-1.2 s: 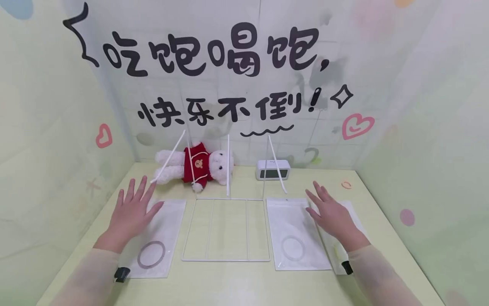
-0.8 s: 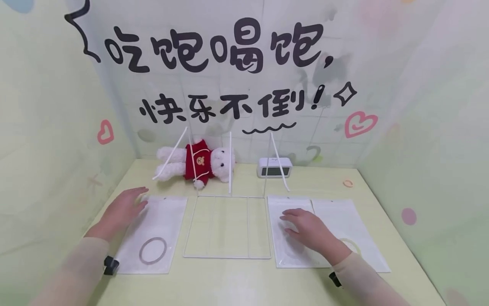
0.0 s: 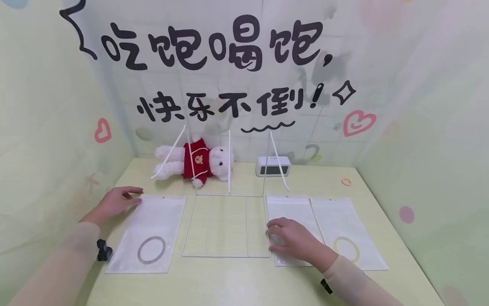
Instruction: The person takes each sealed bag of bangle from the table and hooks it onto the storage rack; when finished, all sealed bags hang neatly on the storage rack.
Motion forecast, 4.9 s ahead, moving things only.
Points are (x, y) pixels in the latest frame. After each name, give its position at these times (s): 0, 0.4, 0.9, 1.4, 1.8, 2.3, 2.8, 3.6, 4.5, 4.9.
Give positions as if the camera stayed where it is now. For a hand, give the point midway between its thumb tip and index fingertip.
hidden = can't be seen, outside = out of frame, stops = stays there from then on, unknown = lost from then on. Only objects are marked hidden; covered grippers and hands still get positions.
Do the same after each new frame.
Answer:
sealed bag with dark purple bangle: (150, 234) (150, 233) (150, 233) (147, 234) (149, 231) (156, 226) (147, 205) (139, 196) (152, 185) (161, 174)
left hand: (141, 197) (142, 198) (138, 197) (129, 195) (131, 191) (132, 185) (112, 179) (101, 160) (121, 152) (132, 144)

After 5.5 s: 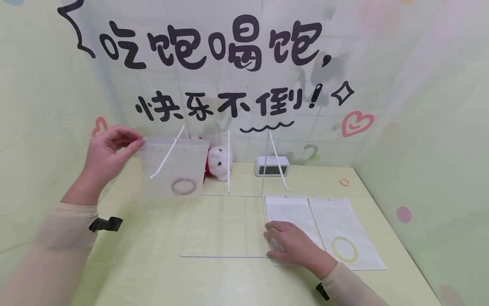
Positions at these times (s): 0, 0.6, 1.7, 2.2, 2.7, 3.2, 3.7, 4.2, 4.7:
left hand: (139, 140) (132, 159) (183, 245) stops
right hand: (268, 247) (269, 248) (269, 247) (269, 246) (290, 215) (304, 199) stops

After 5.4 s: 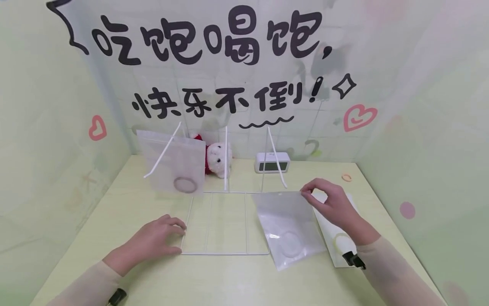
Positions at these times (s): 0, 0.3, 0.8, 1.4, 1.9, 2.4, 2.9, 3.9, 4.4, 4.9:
sealed bag with white bangle: (289, 228) (283, 229) (282, 231) (271, 226) (259, 228) (245, 210) (241, 209) (236, 183) (234, 172) (229, 172)
right hand: (305, 195) (300, 196) (298, 201) (290, 205) (275, 197) (261, 183) (255, 175) (253, 152) (251, 140) (267, 138)

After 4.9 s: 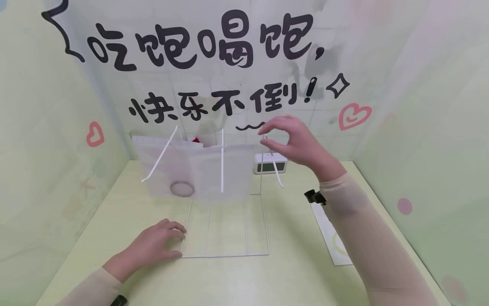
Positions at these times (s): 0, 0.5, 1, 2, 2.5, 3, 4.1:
sealed bag with yellow-green bangle: (332, 234) (332, 234) (332, 234) (332, 234) (346, 226) stops
right hand: (262, 139) (307, 157) (333, 181) (349, 197) (347, 197) (349, 195) (360, 195)

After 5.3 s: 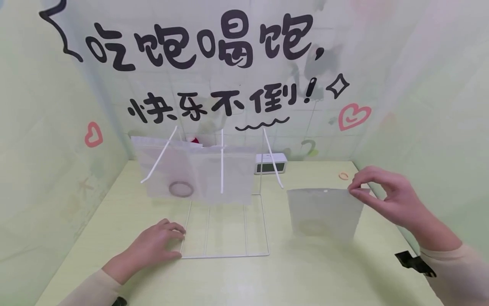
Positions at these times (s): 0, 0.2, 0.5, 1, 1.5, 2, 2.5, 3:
sealed bag with yellow-green bangle: (325, 214) (314, 211) (310, 220) (296, 213) (293, 213) (288, 200) (278, 183) (270, 175)
right hand: (355, 193) (345, 194) (334, 194) (321, 188) (310, 183) (304, 172) (298, 156) (292, 147)

